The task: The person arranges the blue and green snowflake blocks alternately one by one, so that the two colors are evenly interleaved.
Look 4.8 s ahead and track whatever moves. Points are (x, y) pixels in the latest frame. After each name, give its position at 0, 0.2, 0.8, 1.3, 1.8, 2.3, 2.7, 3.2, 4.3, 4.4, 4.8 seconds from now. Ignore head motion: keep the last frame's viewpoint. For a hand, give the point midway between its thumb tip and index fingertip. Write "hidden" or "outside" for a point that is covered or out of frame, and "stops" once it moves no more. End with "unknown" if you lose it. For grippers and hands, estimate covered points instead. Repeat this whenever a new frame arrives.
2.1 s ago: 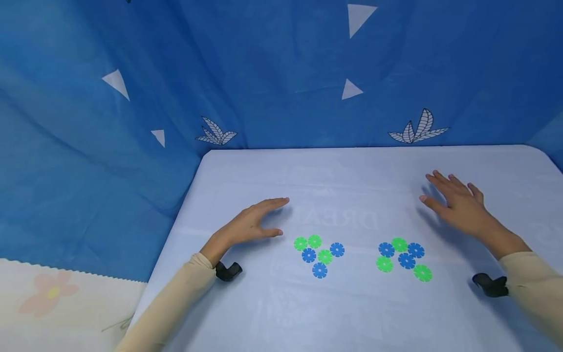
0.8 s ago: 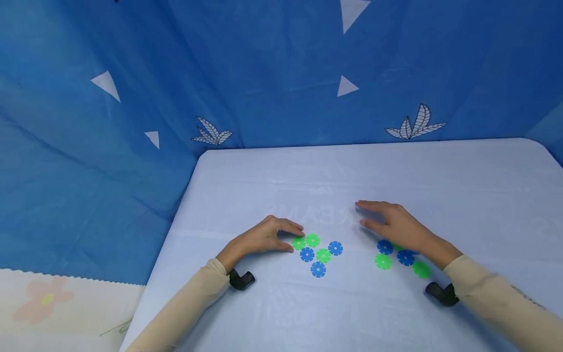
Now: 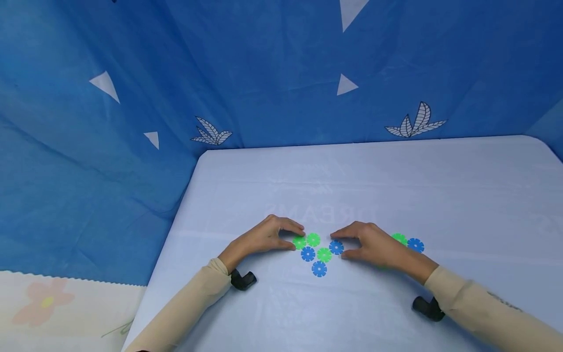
green snowflake block: (300, 242) (300, 242) (300, 242) (303, 220) (310, 198) stops
blue snowflake block: (336, 247) (336, 247) (338, 249) (339, 250) (339, 251) (339, 251) (339, 250) (338, 251) (337, 242) (334, 237) (329, 217)
left hand: (300, 246) (300, 246) (300, 244) (303, 221) (310, 199) stops
right hand: (337, 250) (336, 251) (336, 255) (337, 255) (337, 255) (337, 255) (337, 254) (337, 255) (335, 246) (334, 240) (327, 219)

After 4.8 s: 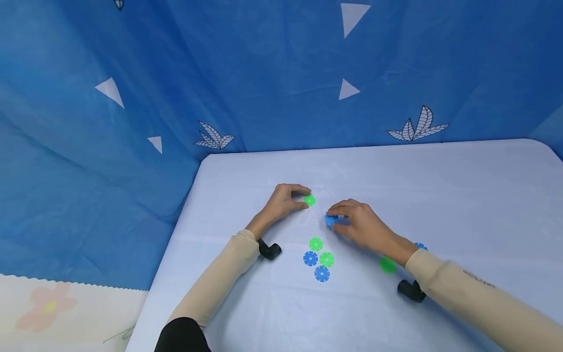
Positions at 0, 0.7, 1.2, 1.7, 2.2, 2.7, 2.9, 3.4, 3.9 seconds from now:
blue snowflake block: (332, 221) (325, 202) stops
right hand: (330, 222) (321, 203) (321, 202) (320, 202) (319, 202) (321, 201) (324, 203) (328, 222) (330, 252)

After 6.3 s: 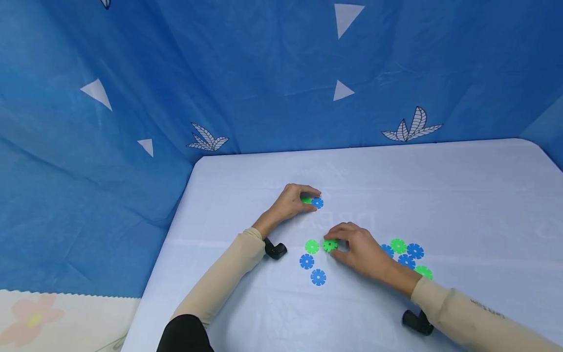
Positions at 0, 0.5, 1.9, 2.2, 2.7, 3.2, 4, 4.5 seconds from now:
green snowflake block: (330, 245) (331, 225) (330, 205) stops
right hand: (327, 249) (329, 226) (329, 205) (329, 204) (329, 205) (322, 218) (311, 251) (318, 252)

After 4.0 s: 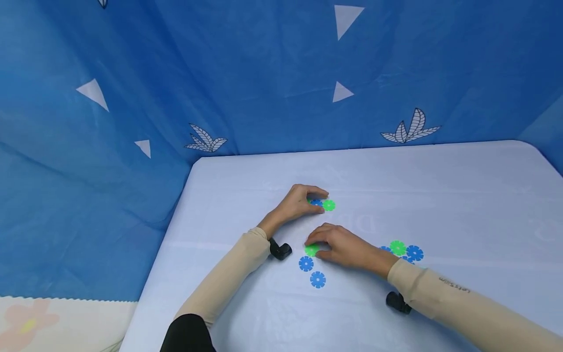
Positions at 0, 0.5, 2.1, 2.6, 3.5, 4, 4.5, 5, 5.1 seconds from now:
green snowflake block: (312, 250) (318, 250) (343, 206) (341, 217) (331, 241) stops
blue snowflake block: (318, 280) (318, 280) (318, 280) (318, 280) (318, 280) (318, 280) (320, 279) (332, 246) (334, 237)
right hand: (310, 253) (317, 254) (343, 206) (340, 219) (323, 258) (316, 286) (318, 284) (329, 248) (331, 240)

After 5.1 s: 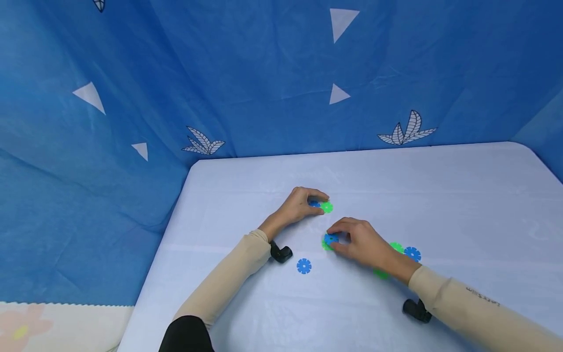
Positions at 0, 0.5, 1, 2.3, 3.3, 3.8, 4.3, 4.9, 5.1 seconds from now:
green snowflake block: (326, 244) (326, 244) (326, 244) (326, 244) (328, 246) (329, 248) (348, 222) (353, 207) (353, 207)
blue snowflake block: (332, 239) (340, 207) stops
right hand: (329, 241) (338, 208) (340, 208) (330, 241) (327, 251) (329, 250) (349, 226) (354, 210) (354, 211)

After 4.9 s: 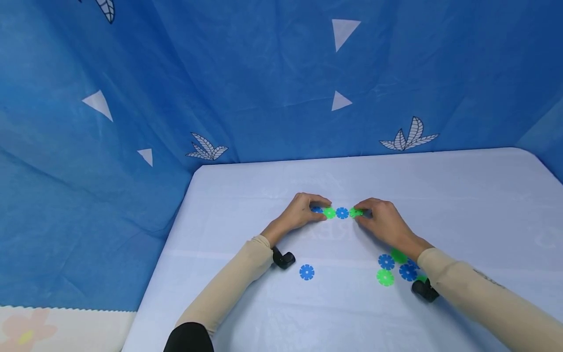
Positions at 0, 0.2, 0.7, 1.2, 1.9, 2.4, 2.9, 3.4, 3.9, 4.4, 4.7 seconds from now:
blue snowflake block: (307, 272) (307, 272) (307, 272) (307, 272) (306, 272) (309, 276) (317, 284) (350, 242) (367, 220) (371, 215) (369, 214)
left hand: (330, 212) (330, 212) (330, 213) (330, 212) (330, 213) (339, 211) (345, 212) stops
right hand: (357, 215) (356, 216) (356, 216) (326, 249) (307, 276) (308, 281) (316, 289) (350, 246) (369, 223) (373, 217) (372, 217)

